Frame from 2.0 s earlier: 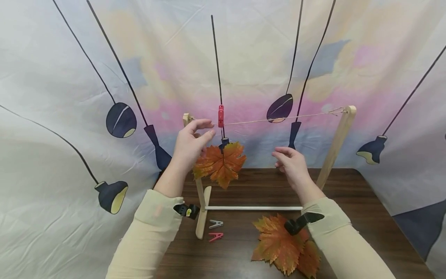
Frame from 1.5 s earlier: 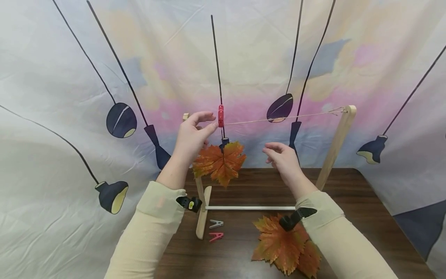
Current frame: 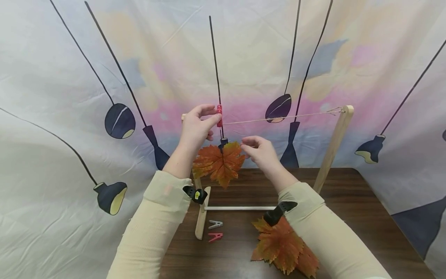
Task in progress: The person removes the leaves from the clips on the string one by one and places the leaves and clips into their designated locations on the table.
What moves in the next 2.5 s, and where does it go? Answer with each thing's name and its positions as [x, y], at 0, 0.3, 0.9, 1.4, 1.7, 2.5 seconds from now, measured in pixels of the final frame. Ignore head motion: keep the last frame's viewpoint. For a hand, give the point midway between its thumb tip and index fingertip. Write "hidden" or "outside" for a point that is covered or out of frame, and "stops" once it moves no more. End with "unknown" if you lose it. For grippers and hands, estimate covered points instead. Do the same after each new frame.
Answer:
right hand: [236, 143] [230, 143] [221, 140] [215, 140] stops

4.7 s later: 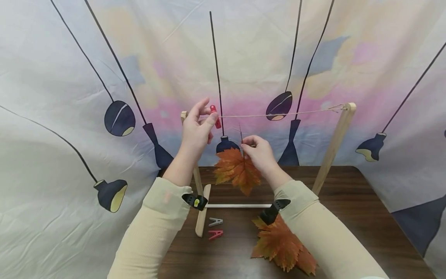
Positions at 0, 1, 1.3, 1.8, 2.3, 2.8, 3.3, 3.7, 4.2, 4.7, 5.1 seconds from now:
red clothespin: [216, 117] [222, 138] [224, 141] [223, 147] [222, 156] [222, 161] [221, 166] [219, 175] [221, 182] [217, 190] [218, 196]
orange maple leaf: [238, 170] [246, 175] [247, 178] [249, 179] [251, 183] [252, 186] [252, 189] [254, 192] [256, 196] [258, 198] [259, 200]
left hand: [208, 104] [217, 129] [218, 136] [216, 142] [216, 150] [216, 158] [214, 164] [211, 171] [212, 179] [209, 187] [210, 193]
right hand: [235, 143] [245, 148] [247, 150] [250, 153] [252, 157] [254, 161] [258, 164] [260, 167] [263, 170] [268, 173] [270, 177]

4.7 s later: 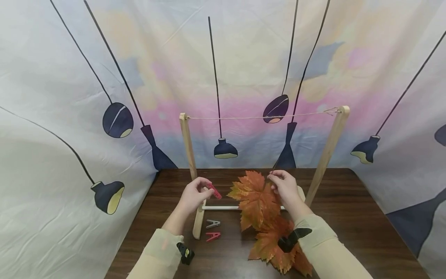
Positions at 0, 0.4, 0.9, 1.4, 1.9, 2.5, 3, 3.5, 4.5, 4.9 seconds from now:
red clothespin: [215, 191] [215, 197] [214, 205] [215, 209] [215, 216] [214, 222] [214, 233] [213, 241] [213, 246] [213, 245]
orange maple leaf: [255, 199] [256, 201] [259, 204] [261, 205] [263, 208] [265, 211] [265, 213] [266, 214] [267, 217] [268, 220]
left hand: [207, 188] [207, 195] [206, 202] [206, 209] [206, 217] [206, 224] [207, 234] [205, 241] [201, 249] [201, 250]
right hand: [265, 175] [267, 178] [271, 182] [273, 185] [274, 188] [277, 192] [277, 192] [278, 194] [281, 198] [282, 201]

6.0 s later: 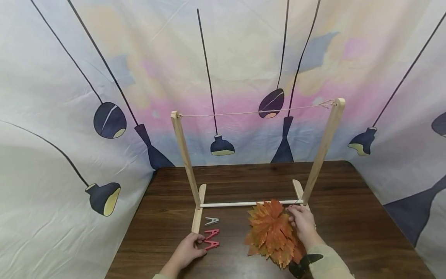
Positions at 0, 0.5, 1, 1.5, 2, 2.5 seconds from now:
right hand: [285, 208] [288, 209] [292, 211] [296, 213] [307, 213] [321, 213]

